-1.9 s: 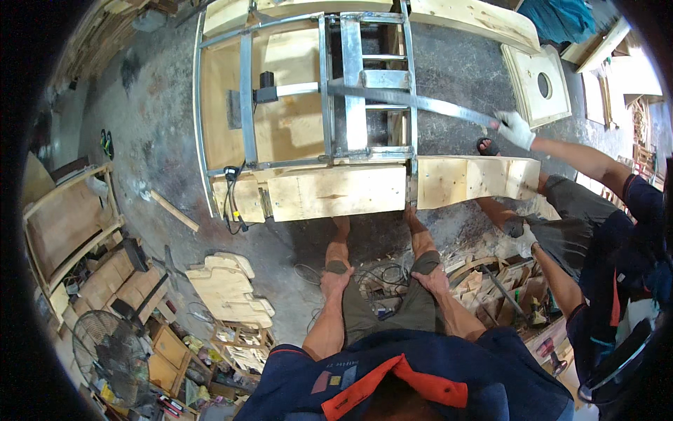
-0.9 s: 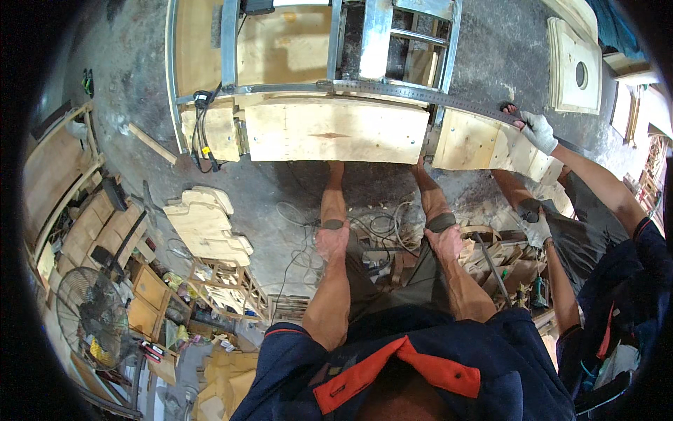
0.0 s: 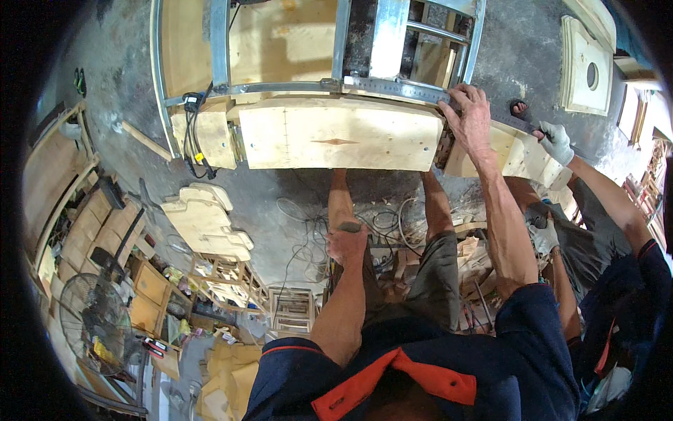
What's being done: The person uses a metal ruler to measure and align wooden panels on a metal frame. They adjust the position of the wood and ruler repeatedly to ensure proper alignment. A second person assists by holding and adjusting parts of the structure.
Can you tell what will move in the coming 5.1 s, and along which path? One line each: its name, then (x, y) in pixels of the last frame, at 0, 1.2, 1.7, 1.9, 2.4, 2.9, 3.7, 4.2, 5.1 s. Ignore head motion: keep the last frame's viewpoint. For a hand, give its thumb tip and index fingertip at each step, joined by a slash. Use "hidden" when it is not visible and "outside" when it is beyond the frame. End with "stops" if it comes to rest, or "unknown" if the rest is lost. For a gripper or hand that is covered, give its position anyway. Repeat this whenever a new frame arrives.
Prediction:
long steel ruler: (490, 112) (489, 124) (496, 125) (498, 126) (496, 125) (495, 125) (493, 125) (499, 128) (499, 130)
right hand: (442, 105)/(450, 90) (438, 108)/(446, 105) (438, 108)/(446, 106) (439, 108)/(447, 106) (437, 105)/(446, 103) (438, 107)/(447, 105) stops

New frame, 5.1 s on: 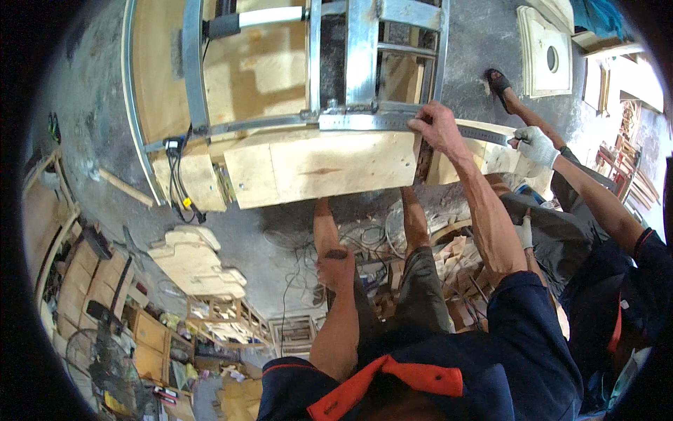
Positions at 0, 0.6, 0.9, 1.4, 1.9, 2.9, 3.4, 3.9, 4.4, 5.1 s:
long steel ruler: (472, 133) (472, 133) (468, 131) (468, 131) (476, 135) outside stops
right hand: (412, 125)/(422, 122) (412, 124)/(421, 121) (410, 122)/(419, 120) (410, 123)/(420, 121) (409, 125)/(418, 122) (416, 250)/(436, 231) (419, 235)/(440, 222) (423, 231)/(444, 218) stops

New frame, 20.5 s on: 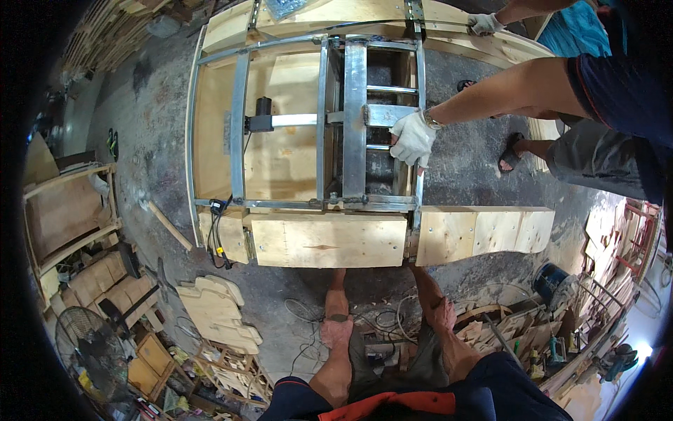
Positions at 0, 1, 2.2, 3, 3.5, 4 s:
left hand: (351, 319)/(331, 324) (351, 322)/(332, 329) (350, 318)/(330, 325) (319, 254)/(307, 253) (320, 88)/(321, 106) (319, 93)/(322, 111)
right hand: (432, 306)/(442, 302) (427, 310)/(447, 303) (428, 309)/(445, 300) (420, 268)/(429, 254) (407, 29)/(415, 14) (417, 26)/(421, 27)

